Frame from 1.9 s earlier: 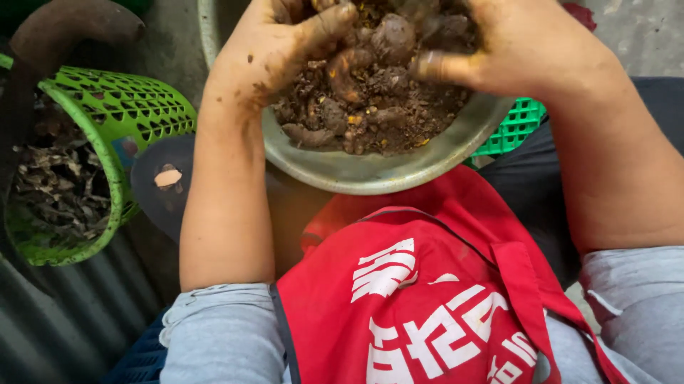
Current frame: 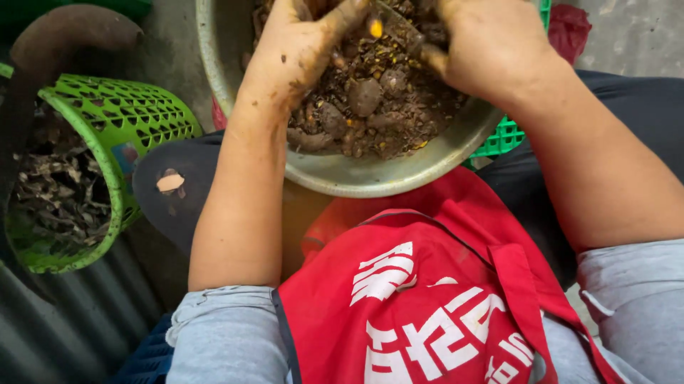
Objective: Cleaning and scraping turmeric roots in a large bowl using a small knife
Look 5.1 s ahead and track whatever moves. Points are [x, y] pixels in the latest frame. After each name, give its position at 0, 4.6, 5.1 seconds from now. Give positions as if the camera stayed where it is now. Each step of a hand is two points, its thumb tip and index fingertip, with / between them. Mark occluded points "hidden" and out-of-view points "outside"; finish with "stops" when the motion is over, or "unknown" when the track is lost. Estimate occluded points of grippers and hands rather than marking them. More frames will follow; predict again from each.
small knife: [400, 27] [392, 10] [387, 23]
left hand: outside [370, 6]/outside outside/[385, 1]
right hand: [421, 59]/[440, 22] [396, 41]/[433, 14] [394, 44]/[437, 22]

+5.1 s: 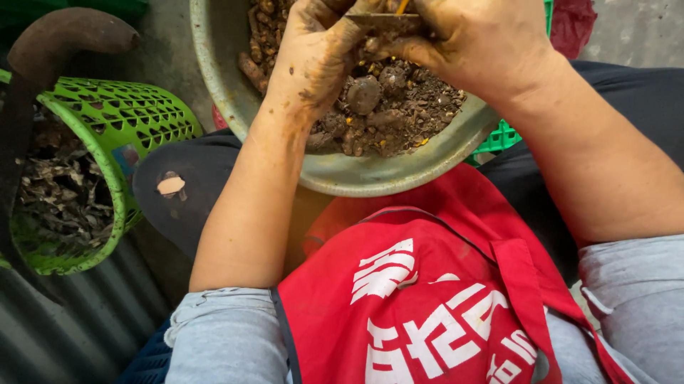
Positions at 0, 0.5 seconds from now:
right hand: [395, 43]/[438, 19] [391, 52]/[420, 12]

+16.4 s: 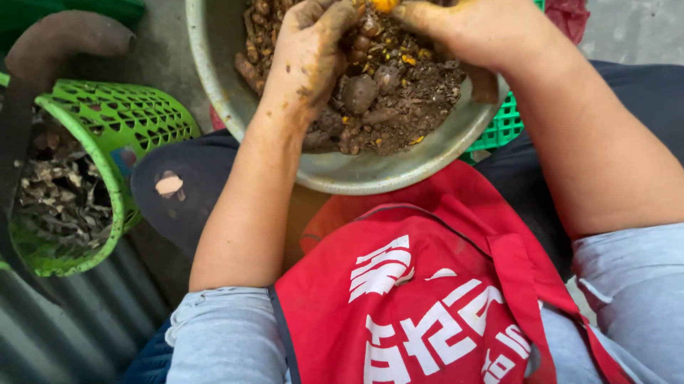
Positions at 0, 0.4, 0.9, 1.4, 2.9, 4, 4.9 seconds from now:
small knife: [479, 73] outside outside outside [369, 19] outside outside
muddy turmeric root: [369, 15] hidden hidden hidden [355, 14] [369, 27] [369, 13]
left hand: [358, 2]/[353, 17] [388, 62]/[370, 7] unknown
right hand: [403, 13]/[415, 17] [398, 33]/[410, 4] [378, 44]/[421, 37] [387, 29]/[412, 9] [374, 19]/[401, 29] [387, 11]/outside [386, 5]/outside

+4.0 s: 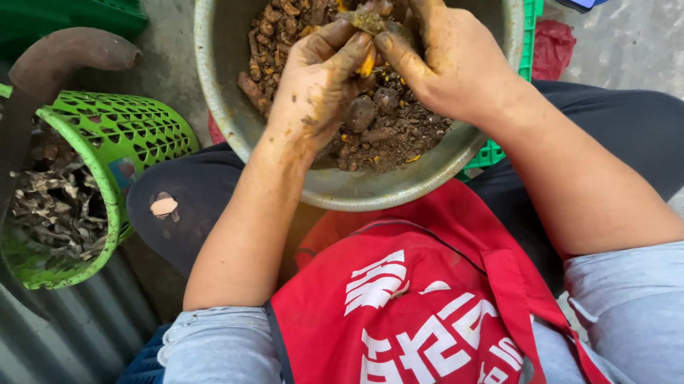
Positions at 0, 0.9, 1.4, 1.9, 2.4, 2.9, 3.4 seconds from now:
small knife: [370, 22] [376, 22] [372, 14] [370, 13] [369, 13] [374, 9] hidden
muddy turmeric root: [367, 51] [367, 38] [362, 30] [376, 31] [370, 47] [370, 46] [376, 40]
left hand: [366, 41]/[371, 20] [368, 34]/[372, 13] [369, 31]/[373, 14] [377, 32]/[377, 14] [364, 36]/[374, 25] [363, 35]/[372, 18] [369, 35]/[375, 14]

